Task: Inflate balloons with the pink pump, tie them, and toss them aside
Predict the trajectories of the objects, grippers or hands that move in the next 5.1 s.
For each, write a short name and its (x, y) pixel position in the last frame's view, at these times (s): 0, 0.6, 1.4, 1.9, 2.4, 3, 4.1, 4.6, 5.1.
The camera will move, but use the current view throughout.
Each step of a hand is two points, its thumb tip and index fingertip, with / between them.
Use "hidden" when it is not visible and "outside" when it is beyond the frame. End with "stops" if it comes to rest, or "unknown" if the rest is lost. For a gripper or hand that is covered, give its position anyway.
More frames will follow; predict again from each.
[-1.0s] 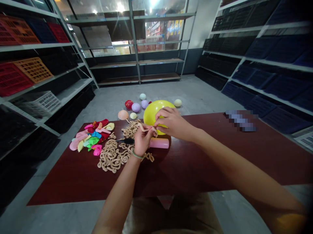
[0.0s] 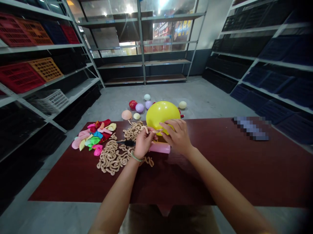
yellow balloon: (163, 117) (163, 117) (165, 118) (164, 82) (163, 113) stops
pink hand pump: (156, 148) (156, 148) (156, 148) (156, 148) (156, 148) (146, 146) (144, 146) (164, 137) (167, 137)
pink balloon: (97, 150) (97, 150) (97, 150) (97, 150) (97, 150) (97, 150) (105, 143) (131, 127) (133, 131)
left hand: (156, 130)/(155, 132) (158, 132)/(158, 135) (161, 135)/(161, 136) (145, 127)/(146, 122) (143, 126)/(145, 124) (131, 124)/(132, 124) (103, 142)/(103, 144) (130, 121)/(131, 123) (128, 125)/(130, 126)
right hand: (164, 132)/(161, 126) (170, 133)/(167, 131) (164, 136)/(163, 125) (173, 109)/(167, 99) (160, 136)/(157, 129) (151, 150)/(146, 144) (146, 150)/(142, 141) (169, 143)/(167, 134) (172, 144)/(169, 132)

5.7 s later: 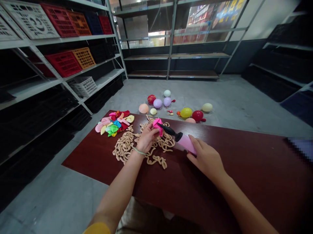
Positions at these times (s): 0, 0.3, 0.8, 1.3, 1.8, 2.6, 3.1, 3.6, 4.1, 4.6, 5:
pink hand pump: (185, 142) (186, 141) (182, 144) (181, 145) (180, 145) (176, 147) (176, 146) (175, 147) (175, 147) (180, 147) (182, 145)
pink balloon: (158, 125) (158, 124) (146, 123) (144, 119) (147, 120) (144, 127) (124, 110) (138, 112) (142, 112) (127, 114) (130, 114)
left hand: (161, 129)/(160, 122) (164, 131)/(161, 123) (148, 122)/(148, 120) (151, 122)/(149, 120) (156, 123)/(153, 120) (151, 122)/(155, 126) (136, 115)/(138, 119) (149, 119)/(150, 122) (152, 121)/(154, 125) (143, 120)/(145, 123) (144, 120)/(145, 123)
right hand: (191, 151)/(189, 135) (191, 150)/(189, 135) (188, 152)/(185, 138) (187, 153)/(185, 138) (185, 152)/(184, 138) (179, 152)/(179, 137) (184, 152)/(181, 140) (181, 154)/(180, 141) (177, 154)/(179, 141) (185, 151)/(185, 143) (189, 149)/(189, 140)

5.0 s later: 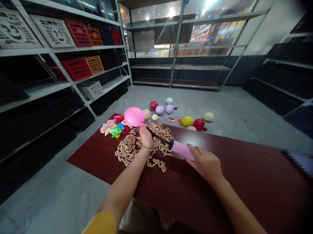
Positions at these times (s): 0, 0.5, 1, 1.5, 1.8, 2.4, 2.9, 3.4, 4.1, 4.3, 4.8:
pink hand pump: (181, 150) (175, 150) (174, 150) (176, 152) (180, 150) (178, 150) (176, 151) (187, 149) (183, 151) (176, 152) (179, 153)
pink balloon: (134, 117) (141, 118) (137, 118) (128, 117) (123, 114) (139, 117) (129, 116) (109, 122) (128, 115) (127, 117) (114, 114)
left hand: (146, 124)/(147, 127) (153, 127)/(155, 131) (149, 125)/(151, 129) (147, 126)/(147, 129) (142, 124)/(142, 127) (151, 126)/(152, 129) (149, 126)/(150, 130) (138, 124)/(138, 126) (138, 123)/(140, 126) (150, 125)/(152, 129) (138, 121)/(140, 125)
right hand: (188, 155)/(188, 145) (181, 157)/(182, 148) (180, 156)/(181, 147) (181, 157)/(182, 148) (186, 156)/(186, 147) (182, 156)/(183, 146) (179, 157)/(181, 148) (192, 154)/(193, 145) (188, 156)/(189, 146) (179, 159)/(180, 148) (182, 158)/(183, 148)

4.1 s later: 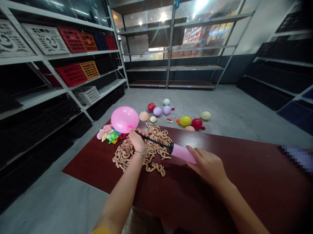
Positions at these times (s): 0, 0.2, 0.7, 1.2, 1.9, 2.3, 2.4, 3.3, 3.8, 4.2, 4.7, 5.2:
pink hand pump: (181, 153) (175, 155) (178, 155) (180, 151) (185, 149) (174, 151) (175, 151) (179, 156) (172, 159) (187, 170) (179, 166) (174, 163)
pink balloon: (125, 120) (123, 122) (109, 120) (120, 115) (110, 120) (130, 109) (147, 110) (124, 112) (132, 113) (133, 118) (140, 115) (134, 117)
left hand: (135, 127)/(137, 130) (147, 128)/(149, 133) (135, 126)/(137, 129) (139, 125)/(142, 129) (143, 127)/(146, 131) (150, 128)/(154, 133) (151, 129)/(155, 134) (147, 127)/(151, 131) (150, 128)/(152, 132) (149, 128)/(149, 132) (150, 127)/(150, 131) (154, 129)/(155, 133)
right hand: (187, 158)/(187, 147) (178, 162)/(179, 150) (181, 160)/(181, 149) (183, 157)/(183, 146) (190, 153)/(189, 143) (179, 157)/(179, 145) (181, 157)/(179, 145) (181, 165)/(179, 145) (175, 169)/(172, 150) (190, 177)/(181, 154) (181, 176)/(175, 152) (175, 172)/(172, 149)

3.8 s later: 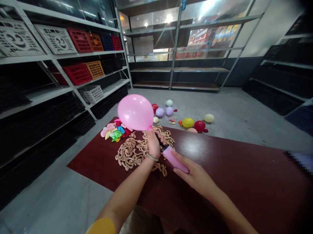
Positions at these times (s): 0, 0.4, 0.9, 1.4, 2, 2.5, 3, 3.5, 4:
pink hand pump: (174, 159) (189, 170) (180, 166) (175, 164) (180, 164) (177, 157) (177, 149) (169, 148) (178, 151)
pink balloon: (135, 112) (136, 117) (144, 115) (137, 116) (140, 115) (139, 114) (94, 107) (146, 102) (200, 119)
left hand: (153, 128)/(155, 132) (151, 128)/(152, 131) (152, 127)/(153, 131) (157, 129)/(158, 133) (154, 130)/(155, 133) (149, 126)/(151, 130) (134, 122)/(138, 125) (157, 125)/(159, 132) (179, 145)/(176, 149)
right hand: (177, 169)/(174, 150) (192, 177)/(183, 155) (183, 176)/(178, 152) (177, 172)/(174, 149) (182, 174)/(176, 152) (184, 168)/(178, 149) (186, 157)/(182, 143) (178, 158)/(174, 146) (191, 157)/(183, 148)

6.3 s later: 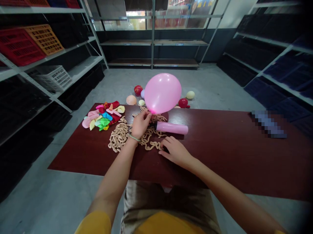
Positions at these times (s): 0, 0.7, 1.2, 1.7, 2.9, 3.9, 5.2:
pink balloon: (163, 93) (177, 105) (172, 100) (177, 106) (149, 86) (172, 104) (172, 107)
short beige rope piece: (158, 146) (171, 133) (171, 121) (152, 86) (149, 109) (156, 107) (158, 112)
left hand: (152, 114)/(152, 117) (155, 114)/(155, 117) (155, 114)/(156, 117) (156, 115)/(158, 117) (145, 109)/(147, 112) (147, 109)/(148, 109) (157, 114)/(157, 122)
right hand: (161, 150)/(163, 148) (178, 129)/(176, 130) (183, 109)/(180, 110) (161, 67)/(156, 68) (158, 113)/(158, 114) (169, 107)/(165, 106) (159, 107)/(157, 103)

